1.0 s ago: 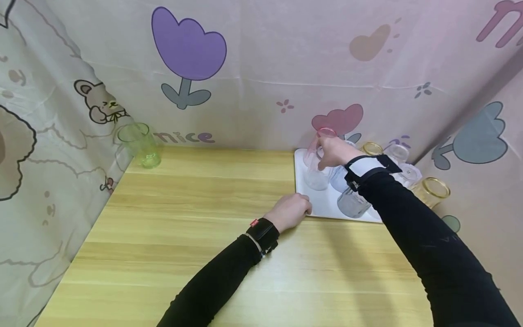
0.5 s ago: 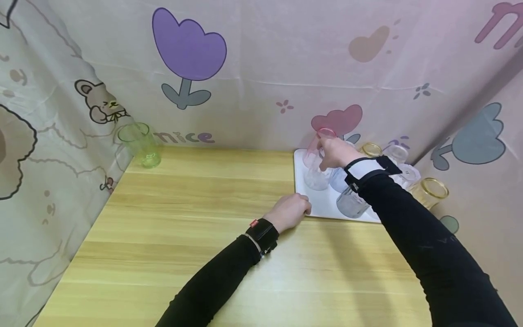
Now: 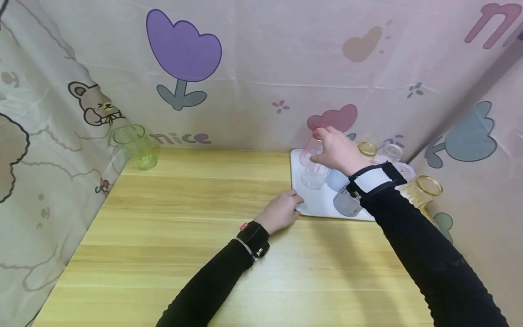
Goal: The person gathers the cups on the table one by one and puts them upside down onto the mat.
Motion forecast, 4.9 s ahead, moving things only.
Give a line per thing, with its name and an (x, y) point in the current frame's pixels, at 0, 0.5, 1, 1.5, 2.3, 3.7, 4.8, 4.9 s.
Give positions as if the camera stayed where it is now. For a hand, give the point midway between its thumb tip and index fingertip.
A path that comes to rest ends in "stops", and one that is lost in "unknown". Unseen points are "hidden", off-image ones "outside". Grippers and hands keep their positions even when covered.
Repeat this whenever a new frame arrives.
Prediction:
translucent green cup: (136, 147) (136, 147) (136, 147) (136, 147) (136, 145) (152, 147) (217, 172) (221, 173)
left hand: (305, 209) (279, 186) (224, 164) (158, 154) (127, 140) (139, 141) (206, 164) (210, 166)
right hand: (318, 147) (304, 167) (300, 204) (302, 213) (303, 214) (303, 214) (302, 210) (301, 208)

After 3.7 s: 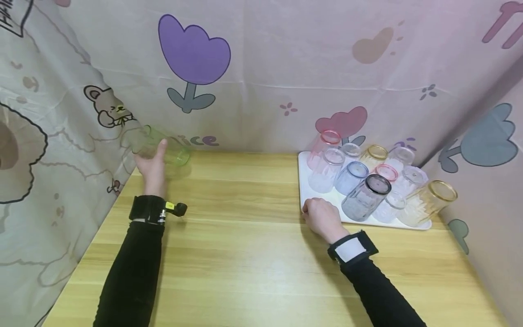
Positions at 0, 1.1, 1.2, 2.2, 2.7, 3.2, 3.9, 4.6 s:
translucent green cup: (161, 148) (224, 173) (228, 175) (263, 191) (267, 192) (271, 191) (310, 180) hidden
left hand: (149, 143) (214, 166) (217, 167) (251, 183) (260, 187) (261, 186) (253, 191) unknown
right hand: (311, 217) (310, 214) (309, 211) (278, 195) (277, 198) (282, 194) (318, 172) unknown

